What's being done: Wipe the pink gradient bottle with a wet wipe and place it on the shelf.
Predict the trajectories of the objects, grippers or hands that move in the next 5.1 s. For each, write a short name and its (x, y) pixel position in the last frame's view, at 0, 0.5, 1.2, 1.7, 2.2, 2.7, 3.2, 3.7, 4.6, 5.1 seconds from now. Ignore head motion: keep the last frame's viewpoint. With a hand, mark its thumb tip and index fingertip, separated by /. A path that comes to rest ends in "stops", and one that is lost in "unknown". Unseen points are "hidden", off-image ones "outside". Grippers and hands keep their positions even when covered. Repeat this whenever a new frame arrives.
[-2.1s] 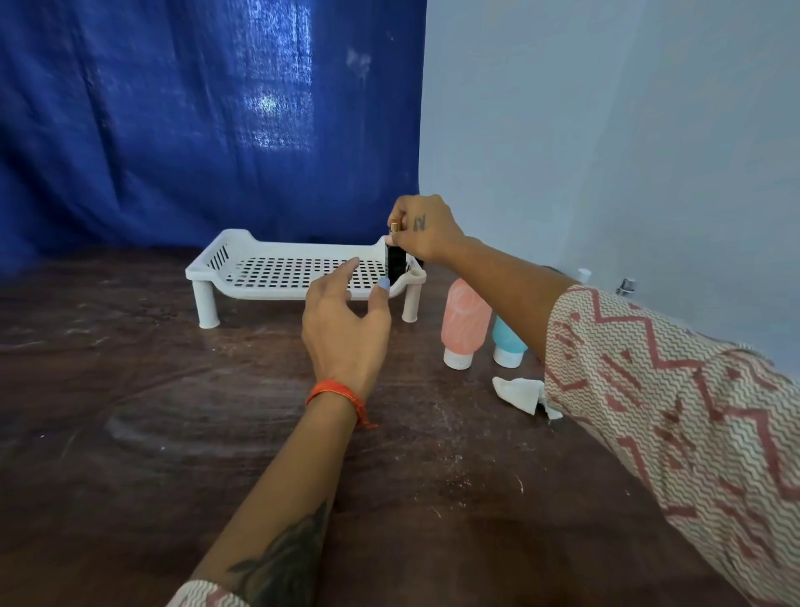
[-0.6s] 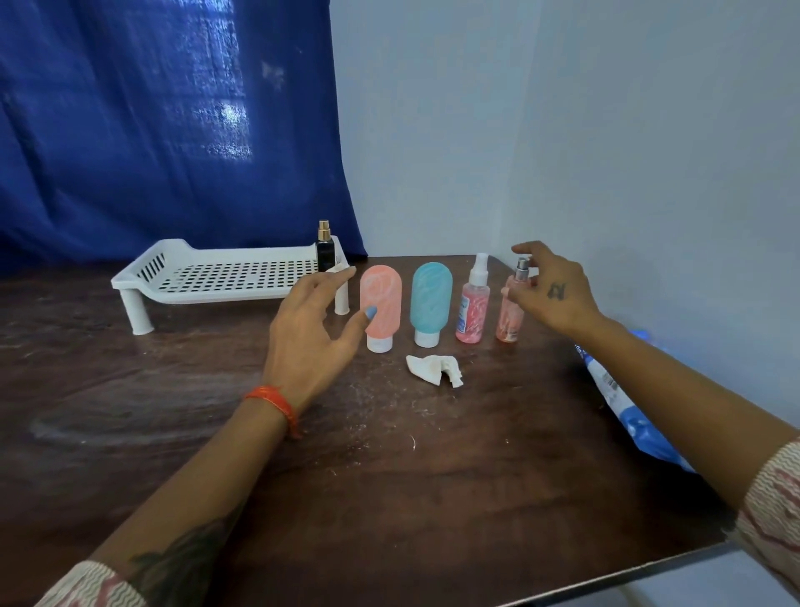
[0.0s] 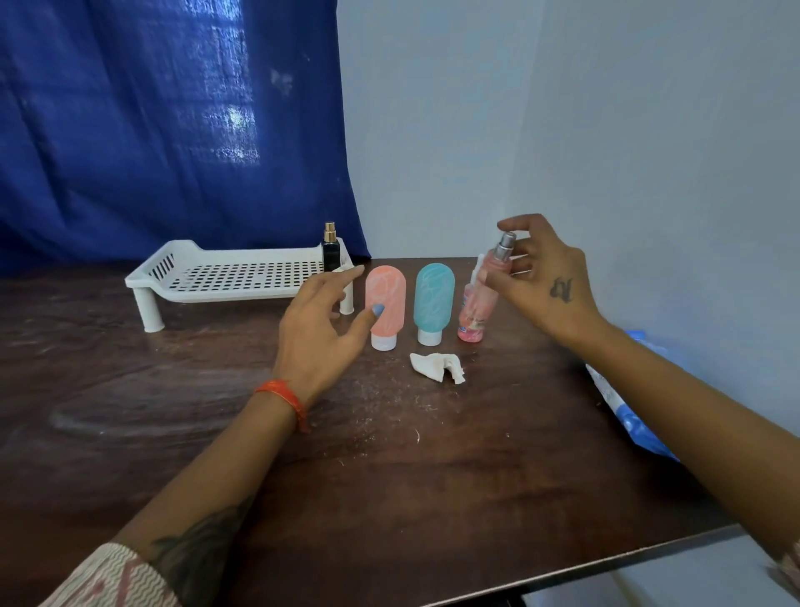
pink gradient spray bottle: (486, 283) (385, 345) (376, 343) (376, 351) stops
crumpled white wet wipe: (438, 367) (438, 367) (431, 364) (403, 323) (402, 340) (403, 347) (405, 346) (406, 341) (402, 335) (399, 332)
left hand: (376, 305)/(361, 263) (382, 293)/(380, 260) (377, 298)/(370, 281) (370, 301)/(366, 289) (370, 298)/(374, 288) (373, 299)/(385, 287) (375, 301)/(385, 288) (375, 304)/(379, 287) (375, 307)/(375, 289) (375, 309)/(386, 286)
right hand: (481, 267)/(498, 226) (369, 327)/(381, 277) (425, 369)/(412, 351) (395, 312)/(387, 292) (390, 332)/(386, 314) (393, 333)/(389, 316) (395, 331)/(392, 316) (395, 329)/(391, 317) (392, 322)/(390, 307) (391, 325)/(389, 307)

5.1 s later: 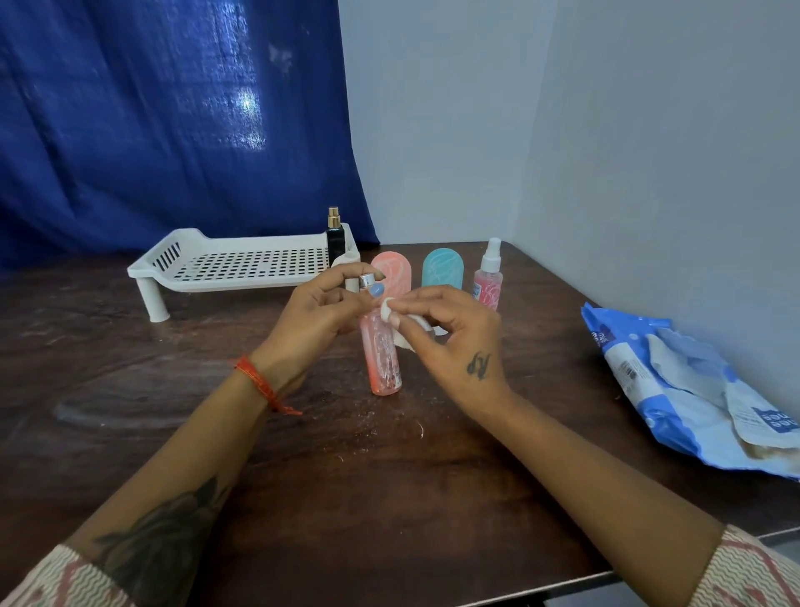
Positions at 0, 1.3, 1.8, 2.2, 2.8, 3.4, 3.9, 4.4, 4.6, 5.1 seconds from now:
crumpled white wet wipe: (402, 320) (383, 317) (387, 319) (400, 321) (368, 314) (380, 319) (393, 326) (395, 333) (397, 316) (399, 315)
right hand: (394, 313)/(392, 294) (397, 315)/(387, 301) (395, 315)/(388, 300) (397, 309)/(393, 290) (388, 322)/(371, 306) (397, 310)/(378, 305) (406, 309)/(387, 302) (388, 319)/(384, 307) (398, 306)/(391, 286) (397, 310)/(403, 292)

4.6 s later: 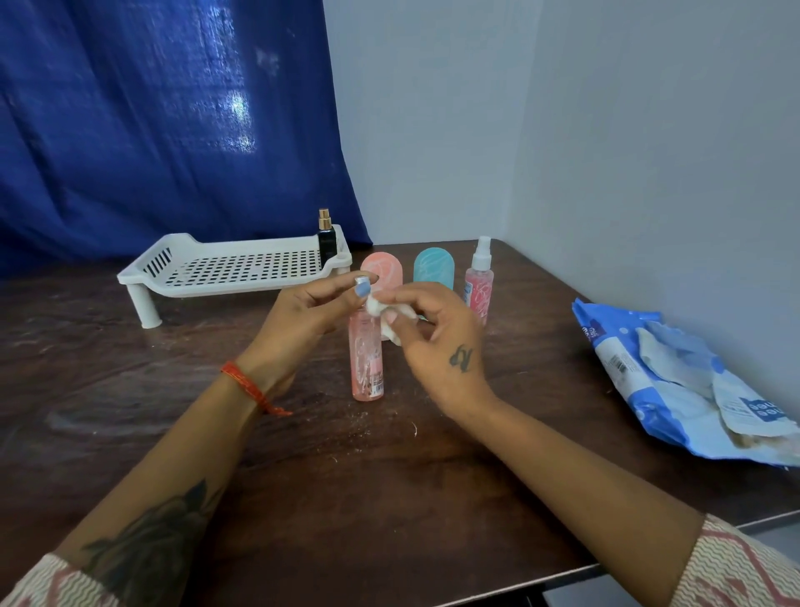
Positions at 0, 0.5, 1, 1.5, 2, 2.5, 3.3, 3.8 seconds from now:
crumpled white wet wipe: (389, 314) (390, 313) (389, 314) (383, 351) (376, 352) (371, 341) (374, 340) (378, 325)
right hand: (389, 304)/(382, 285) (388, 308)/(394, 290) (388, 320)/(392, 306) (376, 355)/(379, 330) (377, 348)/(368, 334) (374, 342)/(366, 331) (376, 339)/(367, 329) (380, 325)/(373, 311)

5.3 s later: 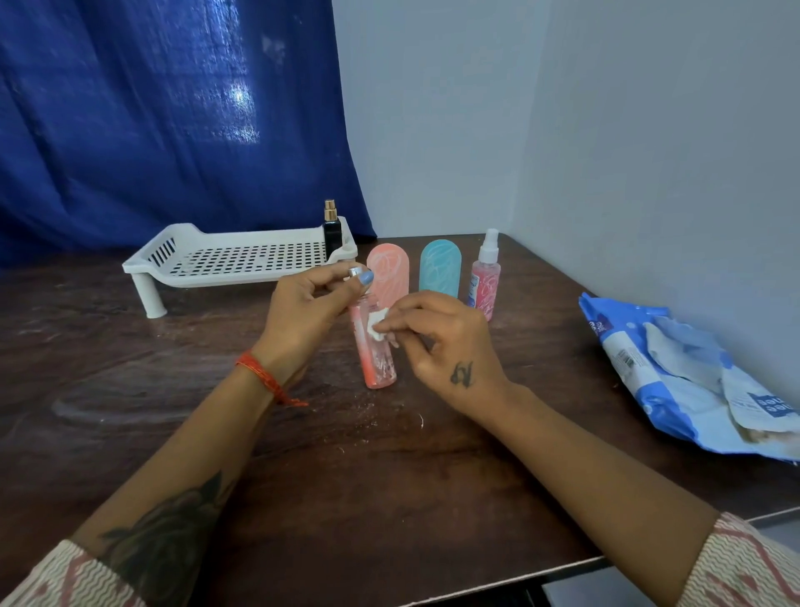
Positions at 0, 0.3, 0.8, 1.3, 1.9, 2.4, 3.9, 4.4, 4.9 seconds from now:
pink gradient spray bottle: (371, 338) (368, 338) (370, 337) (369, 337) (364, 335) (368, 338) (374, 338) (374, 339) (388, 337)
crumpled white wet wipe: (378, 324) (375, 343) (381, 341) (383, 339) (361, 365) (387, 338) (398, 323) (398, 387) (407, 335)
right hand: (396, 324)/(380, 320) (395, 337)/(377, 341) (403, 335)/(382, 341) (397, 339)/(383, 338) (371, 370)/(359, 369) (392, 350)/(381, 339) (397, 326)/(392, 314) (397, 385)/(396, 379) (405, 343)/(402, 341)

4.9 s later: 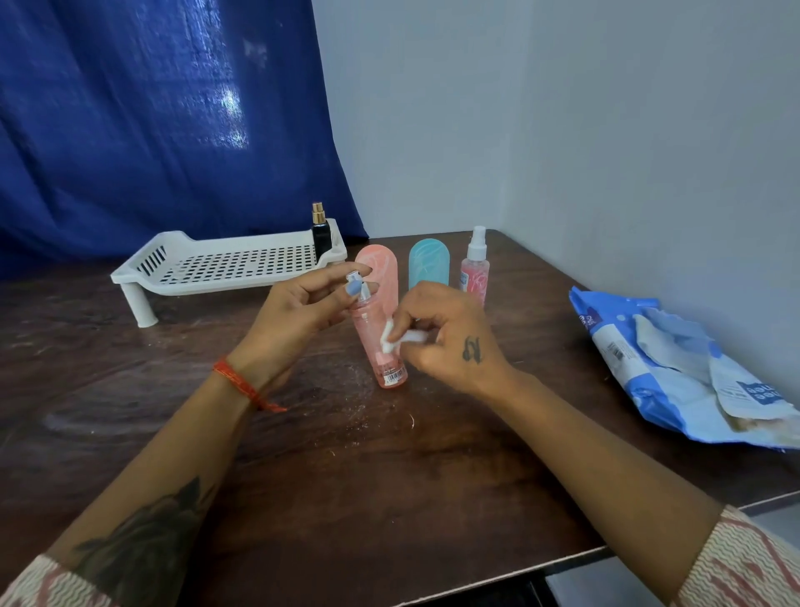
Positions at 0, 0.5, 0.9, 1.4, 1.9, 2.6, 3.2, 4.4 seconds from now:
crumpled white wet wipe: (395, 335) (395, 295) (383, 299) (375, 292) (361, 300) (365, 298) (387, 300) (384, 307)
right hand: (394, 343)/(391, 341) (400, 297)/(396, 287) (396, 293)/(385, 289) (384, 291)/(376, 284) (374, 305)/(364, 294) (380, 303)/(372, 287) (389, 291)/(380, 278) (383, 294)/(375, 284)

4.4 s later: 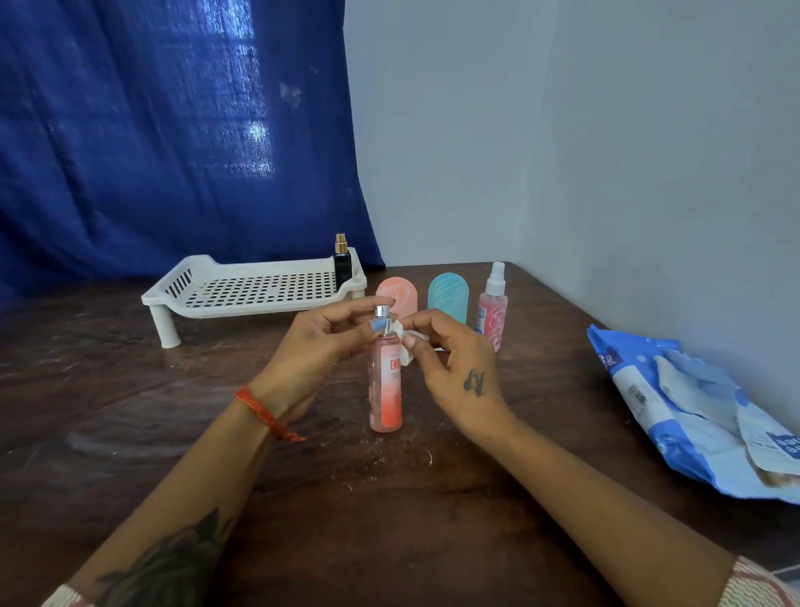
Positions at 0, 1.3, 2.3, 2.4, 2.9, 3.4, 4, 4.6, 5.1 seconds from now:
crumpled white wet wipe: (405, 340) (404, 365) (415, 407) (417, 378) (392, 334) (389, 334) (400, 340) stops
right hand: (404, 328)/(397, 317) (403, 365)/(398, 362) (415, 392)/(415, 400) (415, 375)/(407, 373) (407, 333)/(393, 322) (409, 337)/(391, 330) (412, 333)/(398, 325) (410, 335)/(400, 322) (401, 339)/(396, 321)

